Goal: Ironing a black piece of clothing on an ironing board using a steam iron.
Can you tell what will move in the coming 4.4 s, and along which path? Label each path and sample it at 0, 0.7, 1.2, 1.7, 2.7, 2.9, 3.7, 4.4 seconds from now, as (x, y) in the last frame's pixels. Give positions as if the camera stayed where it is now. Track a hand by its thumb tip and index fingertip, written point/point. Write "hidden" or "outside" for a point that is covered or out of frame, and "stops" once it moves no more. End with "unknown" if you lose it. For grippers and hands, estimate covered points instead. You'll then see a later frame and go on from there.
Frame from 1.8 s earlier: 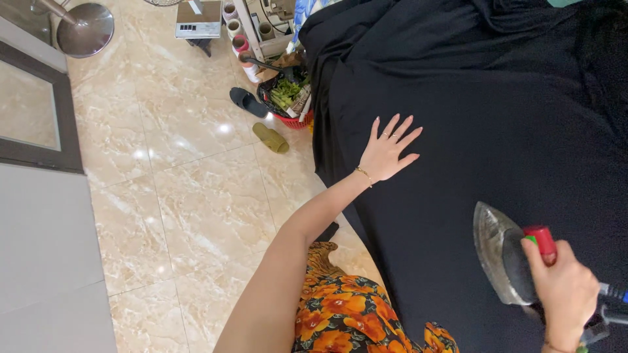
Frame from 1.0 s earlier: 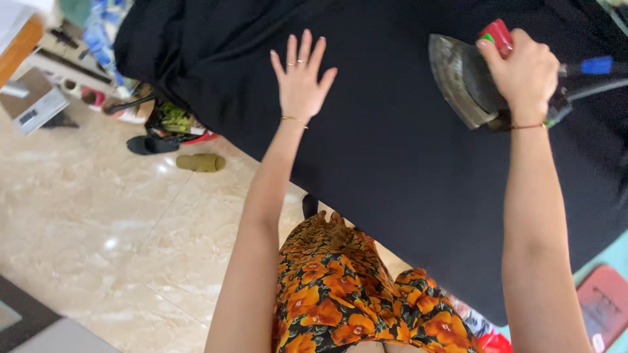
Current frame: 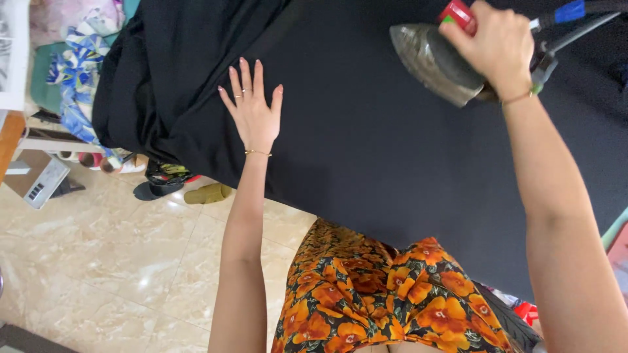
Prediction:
steam iron with red handle: (447, 61) (434, 116) (472, 80) (490, 66) hidden hidden outside outside
left hand: (280, 87)/(257, 62) (276, 86)/(253, 64) (373, 125)/(358, 95) (373, 122)/(356, 93) (369, 122)/(353, 95) (367, 121)/(353, 94) (370, 118)/(355, 93) (314, 113)/(293, 95)
right hand: (447, 32)/(470, 21) (417, 101)/(451, 95) (453, 54)/(488, 51) (473, 46)/(497, 35) unknown

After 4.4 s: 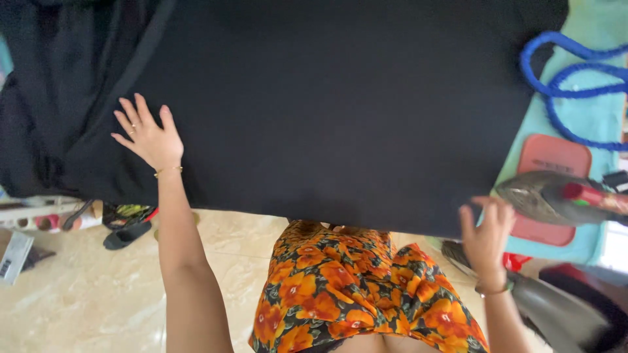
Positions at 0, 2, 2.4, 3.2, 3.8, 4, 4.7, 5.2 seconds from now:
black garment: (250, 108) (250, 65) (252, 70) (287, 99) (281, 120) (281, 113) (303, 97) (285, 100)
left hand: (169, 109)/(142, 96) (121, 142)/(115, 143) (123, 138)/(117, 139) (122, 135)/(118, 143) (91, 190)/(90, 196) (92, 202)/(90, 208) (267, 133)/(255, 112) (253, 106)/(235, 90)

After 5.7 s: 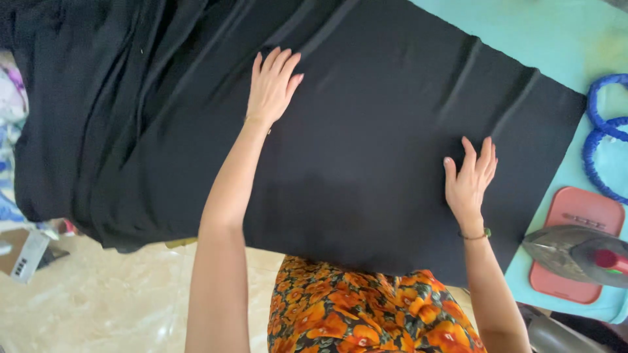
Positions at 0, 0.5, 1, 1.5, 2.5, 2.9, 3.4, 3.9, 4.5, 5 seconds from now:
steam iron with red handle: (581, 255) (581, 255) (581, 255) (581, 255) (506, 225) (440, 183) (460, 149) (471, 133) (470, 133) (489, 98)
black garment: (280, 132) (266, 121) (264, 130) stops
left hand: (297, 75)/(293, 54) outside (279, 96)/(266, 66) (286, 139)/(265, 111) (438, 281)/(455, 251) (440, 284)/(459, 255) (447, 270)/(463, 240) (444, 266)/(458, 236) (452, 263)/(468, 234) (426, 225)/(426, 192)
right hand: (448, 159)/(468, 139) (442, 153)/(460, 138) (482, 128)/(505, 113) (485, 124)/(511, 108) (547, 235)/(557, 222) (467, 191)/(479, 178) (476, 144)/(507, 141) (494, 128)/(518, 122) (494, 133)/(522, 126) (516, 91)/(534, 92)

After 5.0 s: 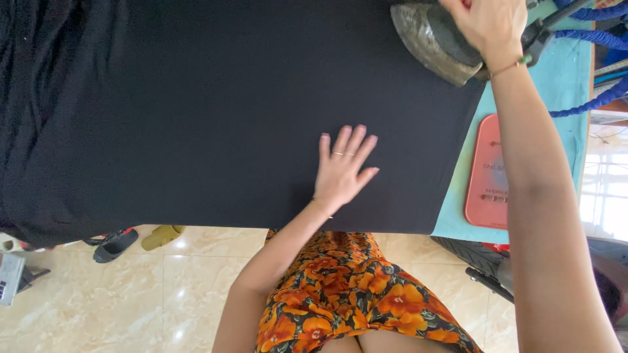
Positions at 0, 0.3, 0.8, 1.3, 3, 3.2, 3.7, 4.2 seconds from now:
steam iron with red handle: (444, 39) (413, 114) (390, 91) (397, 18) (321, 12) (309, 66) (328, 69) hidden
left hand: (377, 171)/(373, 137) (290, 146)/(270, 119) (246, 114)/(221, 92) (239, 100)/(217, 79) (232, 70)/(211, 48) (232, 70)/(211, 46) (233, 70)/(212, 44) (207, 89)/(182, 63)
right hand: (449, 14)/(468, 13) (405, 107)/(437, 95) (378, 71)/(413, 64) outside outside (292, 50)/(322, 39) (318, 54)/(347, 45) unknown

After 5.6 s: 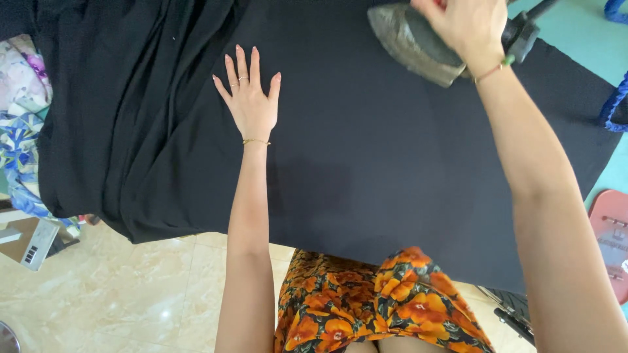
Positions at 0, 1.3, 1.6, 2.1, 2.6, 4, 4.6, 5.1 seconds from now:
steam iron with red handle: hidden (352, 47) (340, 99) (346, 41) (345, 44) hidden (390, 109) hidden

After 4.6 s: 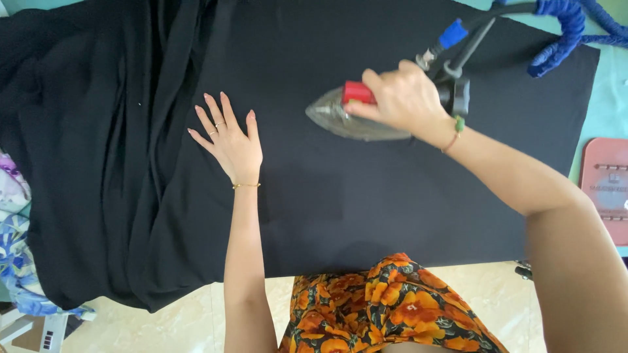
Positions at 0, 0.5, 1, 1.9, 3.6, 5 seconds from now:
steam iron with red handle: (365, 113) hidden hidden (315, 82) (288, 142) (373, 149)
left hand: (249, 112)/(221, 94) (249, 115)/(220, 99) (232, 117)/(196, 104) (283, 184)/(253, 175) (224, 173)/(198, 158) (309, 182)/(288, 162)

